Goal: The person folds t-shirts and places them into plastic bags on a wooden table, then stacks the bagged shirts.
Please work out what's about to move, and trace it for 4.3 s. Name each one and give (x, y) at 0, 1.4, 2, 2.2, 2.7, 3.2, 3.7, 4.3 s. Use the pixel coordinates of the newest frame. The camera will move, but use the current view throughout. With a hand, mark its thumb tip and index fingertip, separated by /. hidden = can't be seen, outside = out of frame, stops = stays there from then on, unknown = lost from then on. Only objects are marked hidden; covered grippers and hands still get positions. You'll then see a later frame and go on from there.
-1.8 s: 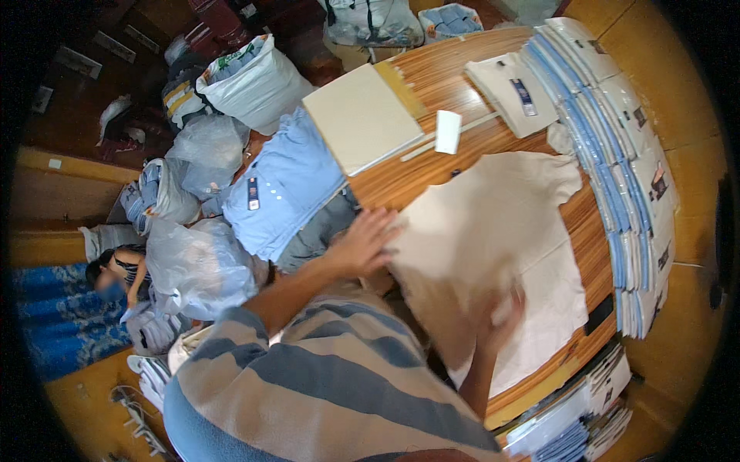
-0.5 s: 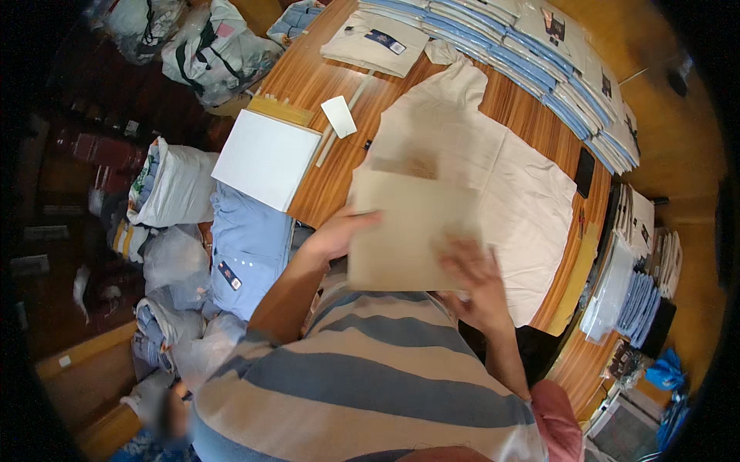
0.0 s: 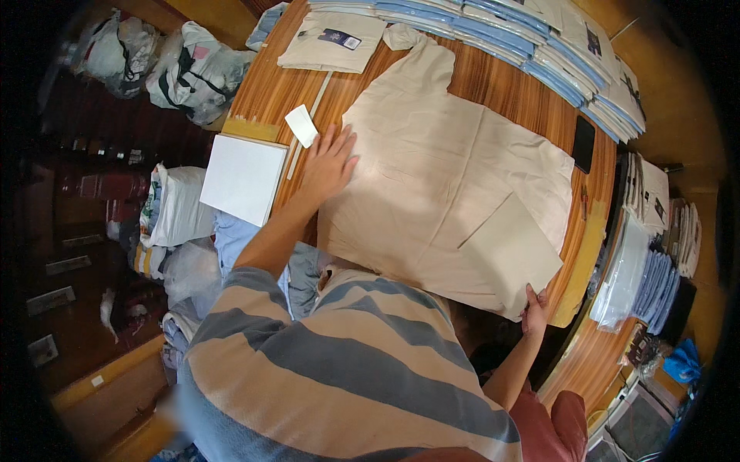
cream long-sleeved t-shirt: (445, 191) (453, 200) (451, 212) (448, 206) (443, 173) (448, 173) (450, 176) (430, 164)
beige cardboard sheet: (511, 252) (323, 153) (366, 155) stops
left hand: (355, 158)/(356, 135) (337, 210)/(336, 184) (348, 260)/(348, 247) (332, 267)/(332, 257) (337, 132)/(325, 130) (427, 160)/(435, 140) (426, 157)/(432, 141) (336, 204)/(325, 188)
right hand: (529, 287)/(531, 279) (430, 190)/(455, 174) (521, 319)/(520, 308) (514, 326)/(512, 319) (567, 239)/(558, 231) (447, 182)/(457, 172) (559, 223)/(570, 223) (332, 166)/(332, 155)

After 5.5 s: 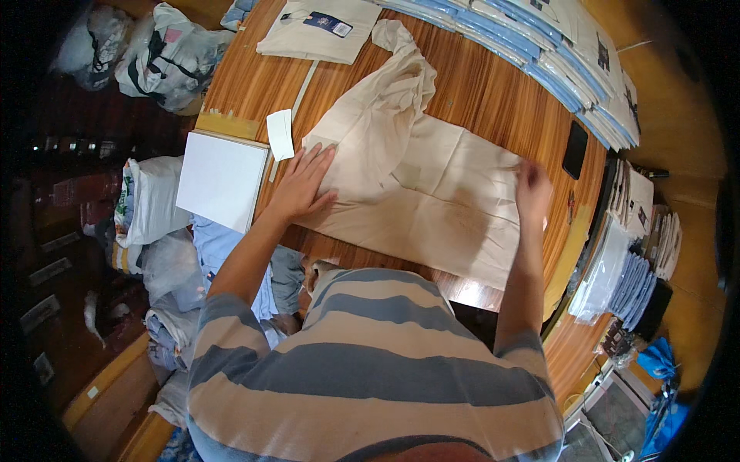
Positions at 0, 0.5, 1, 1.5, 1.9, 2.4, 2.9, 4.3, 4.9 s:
cream long-sleeved t-shirt: (422, 191) (420, 192) (427, 196) (424, 206) (417, 210) (407, 228) (403, 219) (408, 236) (413, 235)
left hand: (332, 192)/(332, 151) (327, 203)/(332, 152) (302, 209)/(323, 172) (283, 214)/(306, 188) (340, 114)/(325, 107) (301, 179)/(298, 172) (333, 189)/(330, 154) (326, 180)/(321, 171) (324, 176)/(320, 166)
right hand: (522, 163)/(525, 163) (451, 64)/(457, 55) (486, 245)/(489, 235) (494, 295)/(514, 280) (533, 214)/(547, 203) (533, 278)/(537, 277) (463, 130)/(460, 115) (440, 260)/(452, 254) (467, 231)/(474, 242)

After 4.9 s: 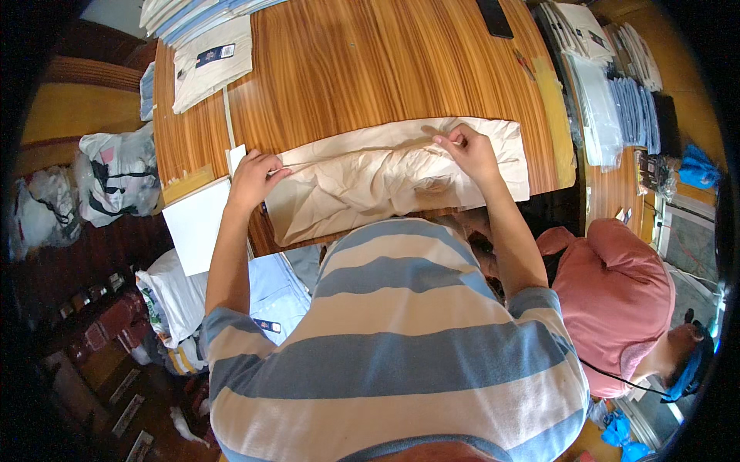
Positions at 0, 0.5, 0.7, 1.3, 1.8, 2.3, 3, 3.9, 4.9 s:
cream long-sleeved t-shirt: (393, 173) (402, 167) (406, 150) (425, 106) (427, 119) (413, 100) (425, 148) (411, 110) (459, 136)
left hand: (286, 175)/(278, 169) (362, 185)/(358, 153) (360, 151)/(364, 119) (468, 213)/(486, 179) (473, 198)/(470, 192) (423, 135)/(399, 109) (430, 221)/(451, 202) (431, 131)/(439, 107) (430, 132)/(426, 139)
right hand: (438, 139)/(453, 146) (494, 137)/(506, 115) (499, 142)/(516, 124) (503, 178)/(511, 151) (510, 193)/(515, 177) (448, 83)/(451, 84) (489, 190)/(486, 167) (444, 100)/(451, 101) (491, 151)/(485, 158)

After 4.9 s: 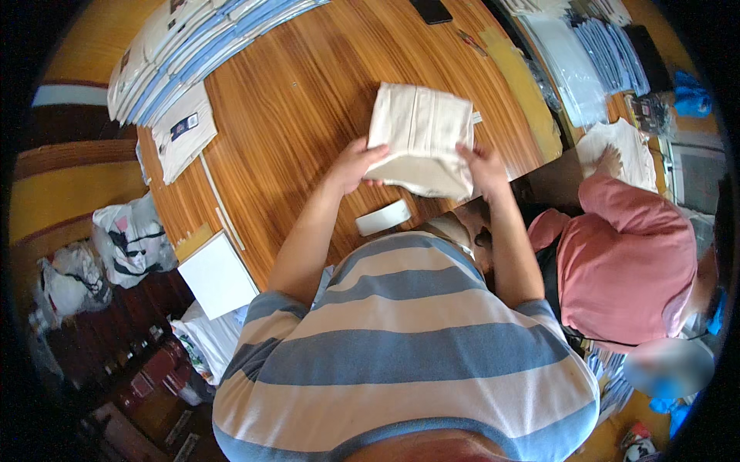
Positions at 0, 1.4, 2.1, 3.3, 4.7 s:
cream long-sleeved t-shirt: (420, 139) (382, 168) (377, 170) (377, 172) (382, 178)
left hand: (387, 144)/(388, 152) (362, 227)/(358, 238) (349, 213)/(346, 212) (351, 221)/(351, 221) (361, 249)/(356, 252)
right hand: (457, 144)/(455, 151) (436, 195)/(437, 196) (431, 182)/(434, 174) (431, 187)/(433, 181) (448, 213)/(451, 206)

